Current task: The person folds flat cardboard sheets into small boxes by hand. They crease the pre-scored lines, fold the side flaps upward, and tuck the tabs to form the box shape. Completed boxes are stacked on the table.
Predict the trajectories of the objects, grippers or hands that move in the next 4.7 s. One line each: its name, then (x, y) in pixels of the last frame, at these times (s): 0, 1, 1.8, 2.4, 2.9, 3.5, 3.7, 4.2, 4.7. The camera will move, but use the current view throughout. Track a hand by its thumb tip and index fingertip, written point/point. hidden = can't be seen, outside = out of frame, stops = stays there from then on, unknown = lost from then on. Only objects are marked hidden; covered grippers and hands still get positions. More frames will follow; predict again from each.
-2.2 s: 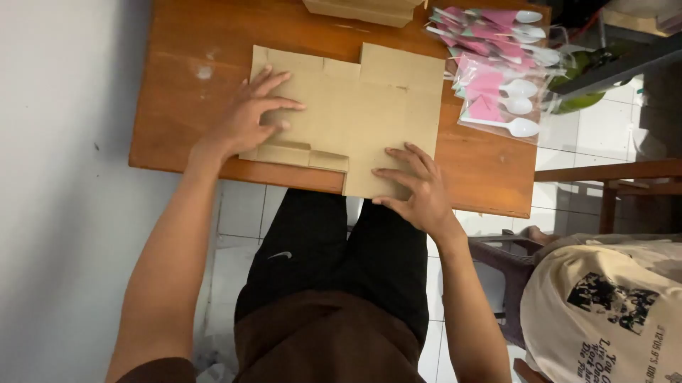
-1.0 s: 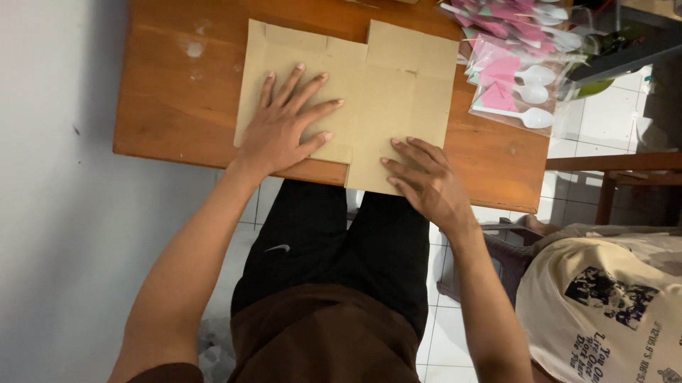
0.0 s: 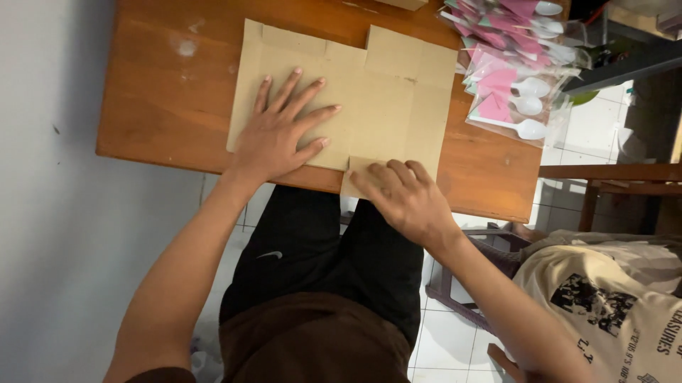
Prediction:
left hand: (327, 141)/(336, 109) (328, 136)/(339, 103) (360, 157)/(360, 108) (358, 155)/(360, 106) (360, 156)/(361, 106) (360, 153)/(360, 103) (361, 152)/(361, 101) (360, 152)/(361, 103) (357, 149)/(362, 105)
right hand: (382, 179)/(356, 175) (416, 166)/(435, 139) (418, 206)/(422, 177) (428, 202)/(417, 193) (463, 187)/(445, 193) (408, 141)/(434, 110) (441, 150)/(460, 123) (454, 190)/(423, 198) (440, 163)/(453, 145)

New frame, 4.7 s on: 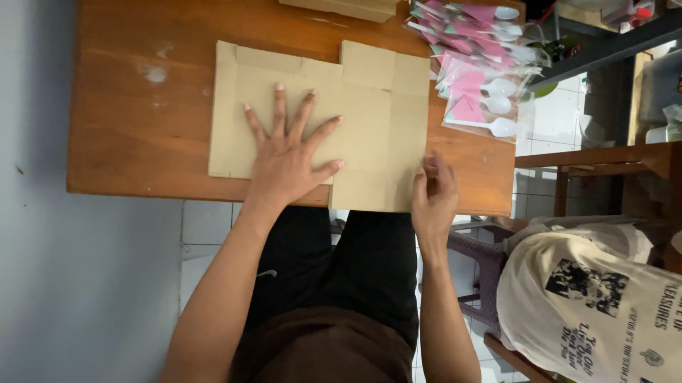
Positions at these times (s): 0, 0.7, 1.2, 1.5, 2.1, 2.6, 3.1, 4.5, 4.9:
right hand: (421, 171)/(432, 152) (414, 172)/(431, 147) (361, 134)/(360, 118) (359, 97)/(370, 63) (326, 247)/(341, 207) (359, 133)/(355, 115) (410, 93)/(410, 56) (412, 146)/(411, 142) (384, 98)/(385, 79)

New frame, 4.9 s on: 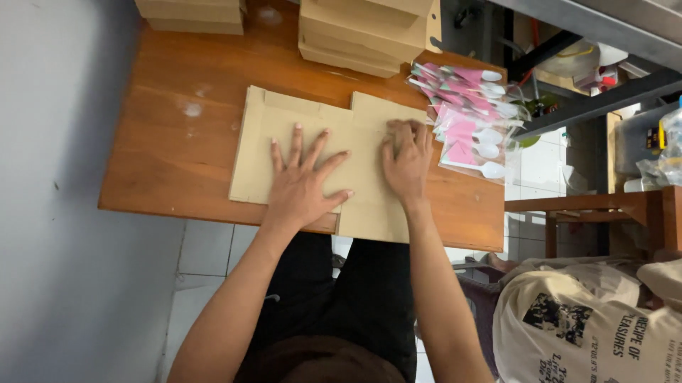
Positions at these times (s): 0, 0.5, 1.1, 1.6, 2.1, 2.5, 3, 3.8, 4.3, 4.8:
left hand: (350, 194)/(348, 154) (350, 193)/(348, 154) (353, 193)/(342, 146) (355, 194)/(345, 145) (354, 142)/(355, 108) (348, 160)/(354, 139) (322, 144)/(332, 123) (278, 139)/(284, 123) (284, 112)/(263, 95) (268, 119)/(264, 102)
right hand: (388, 141)/(390, 125) (382, 115)/(394, 99) (355, 158)/(354, 131) (362, 171)/(364, 159) (367, 154)/(367, 128) stops

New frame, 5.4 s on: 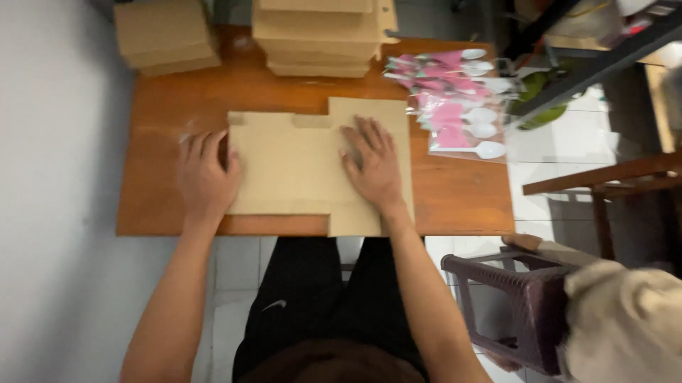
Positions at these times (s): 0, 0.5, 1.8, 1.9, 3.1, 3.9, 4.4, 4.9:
left hand: (232, 152)/(223, 130) (242, 147)/(227, 133) (275, 158)/(260, 135) (277, 150)/(262, 119) (226, 215)/(243, 190) (229, 205)/(239, 192) (230, 215)/(245, 179) (230, 190)/(240, 179)

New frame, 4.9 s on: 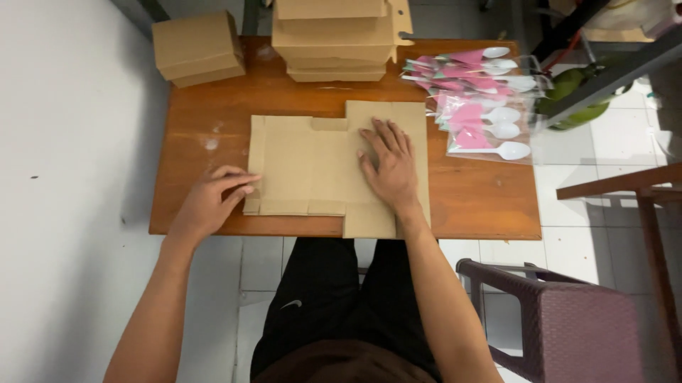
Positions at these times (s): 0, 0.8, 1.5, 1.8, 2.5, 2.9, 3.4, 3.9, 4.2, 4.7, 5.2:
left hand: (251, 190)/(261, 179) (259, 194)/(258, 196) (267, 179)/(280, 170) (281, 202)/(286, 189) (278, 198)/(280, 199) (288, 204)/(291, 205) (298, 189)/(299, 184) (282, 191)/(278, 175) (262, 182)/(266, 176) (283, 193)/(287, 169) (294, 189)/(298, 163)
right hand: (361, 152)/(361, 131) (362, 152)/(360, 129) (364, 151)/(362, 129) (362, 151)/(360, 129) (361, 149)/(361, 128) (362, 150)/(361, 128) (361, 152)/(360, 131) (361, 149)/(360, 130) (363, 150)/(365, 136) (326, 216)/(321, 197) (324, 212)/(326, 210)

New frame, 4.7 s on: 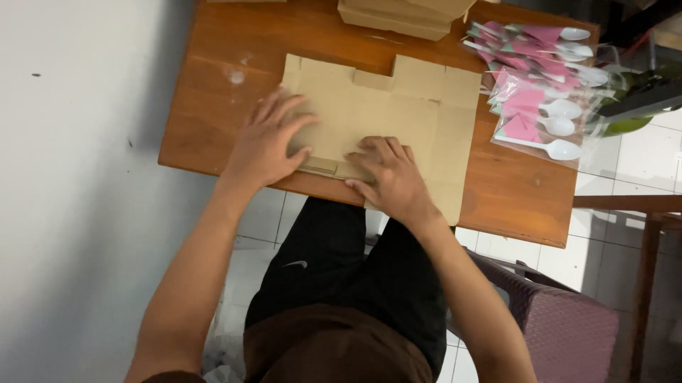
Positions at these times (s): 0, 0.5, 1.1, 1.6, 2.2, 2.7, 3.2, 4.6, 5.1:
left hand: (309, 150)/(318, 124) (323, 147)/(332, 119) (322, 146)/(330, 119) (325, 158)/(328, 118) (325, 152)/(328, 113) (323, 155)/(326, 115) (323, 158)/(326, 118) (323, 158)/(324, 123) (323, 160)/(323, 123)
right hand: (351, 182)/(350, 161) (350, 178)/(353, 177) (356, 162)/(358, 161) (351, 168)/(352, 161) (354, 164)/(354, 163) (357, 158)/(353, 152) (356, 163)/(356, 158) (359, 181)/(351, 164) (358, 167)/(358, 166)

